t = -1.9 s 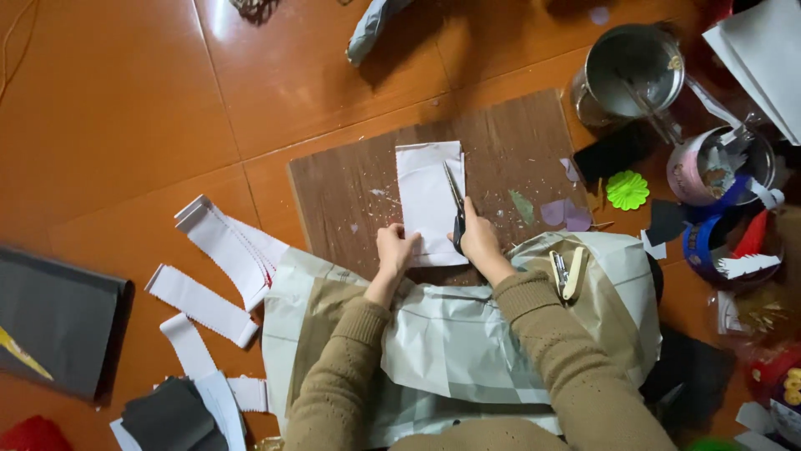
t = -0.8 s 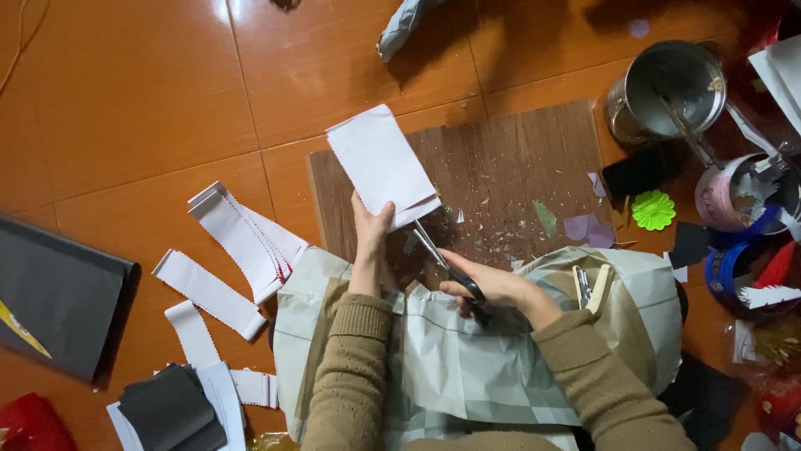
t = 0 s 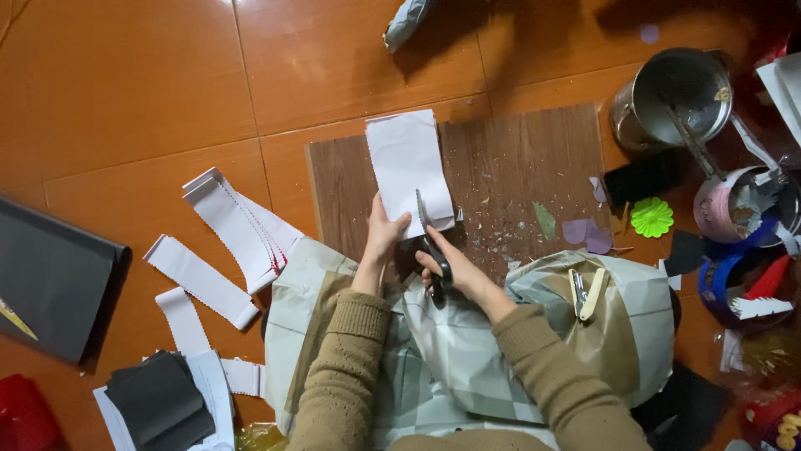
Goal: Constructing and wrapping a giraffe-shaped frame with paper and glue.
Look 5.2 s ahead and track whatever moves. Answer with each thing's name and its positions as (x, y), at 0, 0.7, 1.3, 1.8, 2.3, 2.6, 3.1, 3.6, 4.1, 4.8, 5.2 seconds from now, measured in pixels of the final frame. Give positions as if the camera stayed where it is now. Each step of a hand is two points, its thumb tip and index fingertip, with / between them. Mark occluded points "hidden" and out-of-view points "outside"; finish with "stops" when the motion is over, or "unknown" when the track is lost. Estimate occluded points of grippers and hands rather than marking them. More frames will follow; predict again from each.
black-handled scissors: (431, 248) (426, 234) (434, 221) (443, 211) (447, 202) (451, 186) (498, 168) (568, 155) stops
stack of white paper strips: (408, 173) (414, 179) (425, 196) (436, 205) (442, 207) (440, 209) (453, 189) stops
narrow stack of white paper strips: hidden hidden hidden hidden hidden hidden (407, 200) (334, 181) (218, 241) (250, 197) (250, 197)
large grey and brown paper sheet: (466, 348) (466, 348) (466, 348) (466, 348) (466, 348) (466, 348) (466, 348) (466, 348) (466, 348) (464, 341) (454, 306)
left hand: (407, 214)/(388, 186) (412, 220)/(396, 191) (420, 226)/(405, 190) (428, 233)/(418, 196) (432, 234)/(422, 197) (431, 234)/(422, 196) (420, 226)/(406, 192) (341, 216)/(317, 180) (231, 266)/(200, 245) (456, 369)/(466, 331) (430, 375)/(438, 348)
right hand: (417, 264)/(422, 232) (411, 247)/(424, 218) (418, 231)/(425, 210) (425, 221)/(439, 198) (429, 205)/(446, 182) (430, 192)/(446, 174) (504, 156)/(486, 169) (530, 203)/(542, 174) (472, 231)/(475, 205) (462, 271)/(461, 257) (467, 365)/(453, 334)

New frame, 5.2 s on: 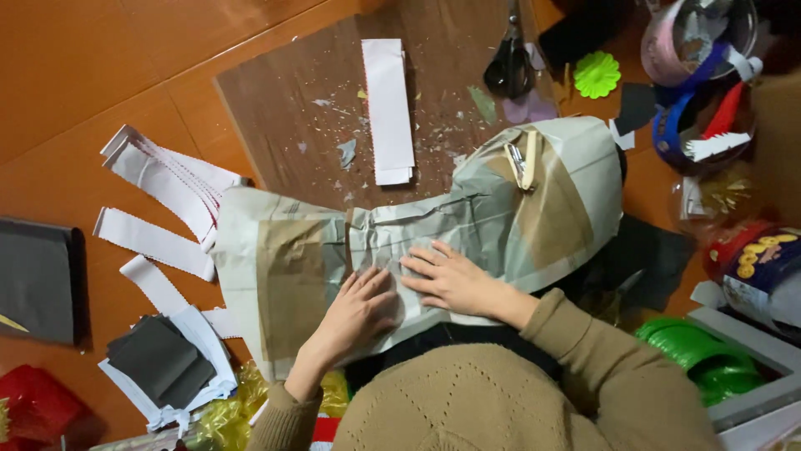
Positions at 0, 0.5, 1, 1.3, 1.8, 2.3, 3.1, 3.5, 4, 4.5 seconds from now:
large grey and brown paper sheet: (419, 244) (412, 236) (414, 233) (414, 235) (417, 239) (418, 243) (402, 241) (406, 246) (409, 236) (416, 241)
left hand: (389, 323)/(393, 295) (403, 308)/(402, 304) (411, 305)/(417, 302) (408, 304)/(415, 300) (409, 298)/(411, 299) (413, 300)/(412, 303) (376, 198)/(376, 181) (313, 213)/(305, 212) (318, 208)/(310, 204) (355, 174)/(358, 169)
right hand: (422, 306)/(403, 279) (424, 307)/(409, 305) (414, 307)/(428, 305) (409, 311)/(425, 308) (409, 301)/(420, 301) (424, 299)/(430, 298) (476, 116)/(472, 108) (458, 175)/(466, 165) (464, 174)/(487, 162) (404, 172)/(404, 158)

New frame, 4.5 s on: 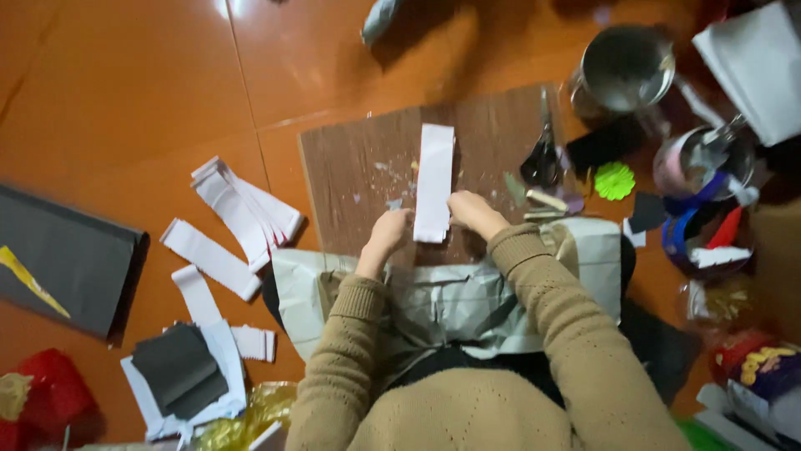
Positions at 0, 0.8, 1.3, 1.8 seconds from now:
stack of white paper strips: (434, 183) (433, 165) (435, 167) (419, 197)
left hand: (409, 222)/(411, 218) (408, 228)/(416, 218) (421, 212)/(416, 203) (405, 186)/(407, 163)
right hand: (453, 227)/(455, 215) (443, 186)/(442, 184) (437, 201)/(437, 198) (414, 217)/(405, 196)

